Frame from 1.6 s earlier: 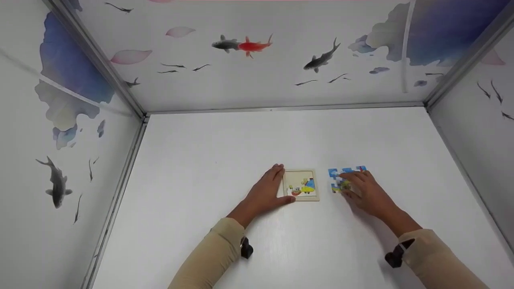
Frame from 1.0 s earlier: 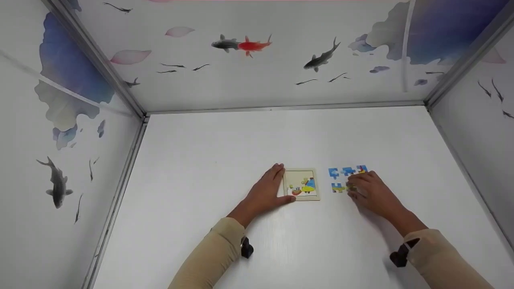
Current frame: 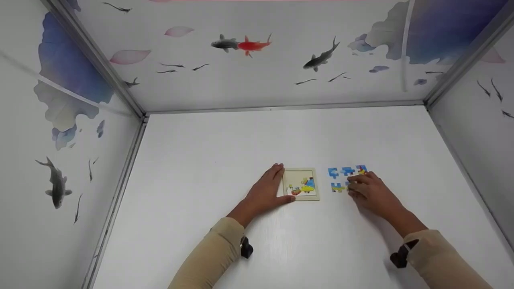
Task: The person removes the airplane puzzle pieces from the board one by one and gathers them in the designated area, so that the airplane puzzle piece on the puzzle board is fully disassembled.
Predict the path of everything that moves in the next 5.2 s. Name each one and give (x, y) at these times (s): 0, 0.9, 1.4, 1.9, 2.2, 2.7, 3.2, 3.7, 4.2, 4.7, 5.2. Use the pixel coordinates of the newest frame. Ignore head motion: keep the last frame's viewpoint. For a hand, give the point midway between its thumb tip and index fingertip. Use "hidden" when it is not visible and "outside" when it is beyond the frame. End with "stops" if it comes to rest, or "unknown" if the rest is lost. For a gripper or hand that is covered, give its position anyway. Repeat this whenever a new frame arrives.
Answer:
blue and yellow edge puzzle piece: (309, 181) (309, 181) (309, 181) (308, 182) (308, 182) (308, 182) (306, 184) (305, 184) (307, 182) (333, 183) (361, 184)
right hand: (350, 191) (346, 189) (324, 186) (313, 185) (311, 185) (311, 185) (310, 185) (308, 186) (313, 184) (338, 184) (366, 187)

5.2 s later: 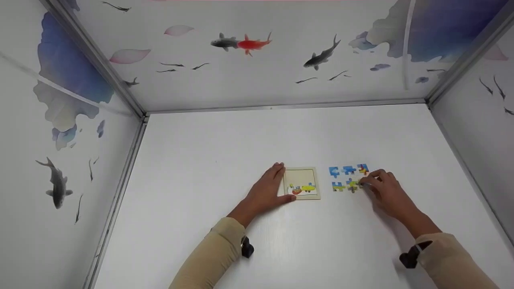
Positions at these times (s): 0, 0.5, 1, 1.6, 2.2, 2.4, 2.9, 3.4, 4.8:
right hand: (367, 186) (370, 187) (368, 190) (367, 188) (335, 183) (321, 184) (299, 188) (294, 190) (295, 189)

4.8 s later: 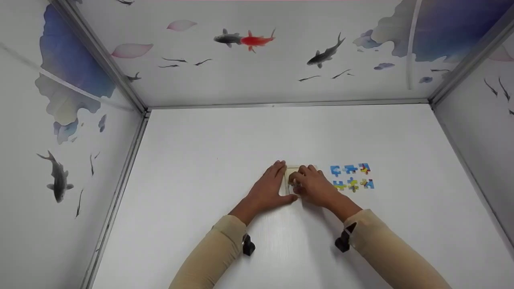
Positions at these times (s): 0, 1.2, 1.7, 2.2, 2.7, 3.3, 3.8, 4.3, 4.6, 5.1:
white and red corner puzzle piece: (293, 187) (293, 187) (293, 187) (295, 188) (307, 187) (322, 191) (334, 197) (339, 200) stops
right hand: (296, 187) (295, 188) (295, 189) (298, 191) (309, 191) (325, 197) (338, 202) (342, 206) stops

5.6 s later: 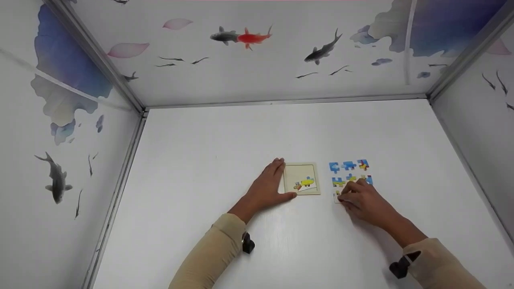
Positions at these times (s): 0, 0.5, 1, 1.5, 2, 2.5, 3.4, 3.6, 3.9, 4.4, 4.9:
right hand: (343, 202) (343, 202) (340, 202) (325, 194) (311, 189) stops

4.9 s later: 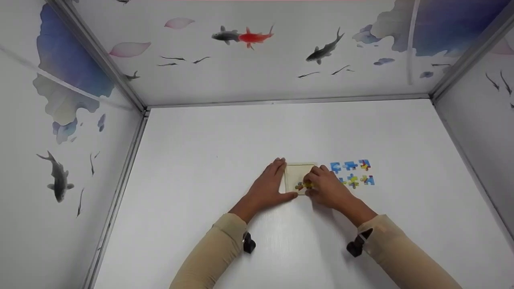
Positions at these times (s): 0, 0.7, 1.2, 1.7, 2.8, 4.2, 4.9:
yellow, orange and white edge puzzle piece: (302, 185) (302, 186) (301, 186) (301, 186) (301, 186) (302, 187) (318, 186)
right hand: (308, 189) (308, 189) (307, 188) (308, 188) (306, 189) (304, 192) (320, 192)

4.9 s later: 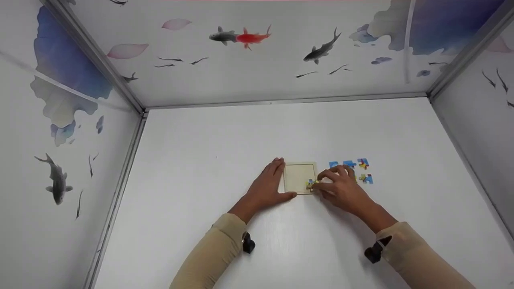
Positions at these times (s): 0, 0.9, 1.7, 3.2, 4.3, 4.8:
yellow, orange and white edge puzzle piece: (316, 185) (349, 192) (353, 196) hidden hidden hidden
right hand: (319, 191) (355, 197) (358, 201) (319, 187) (314, 187) (313, 188)

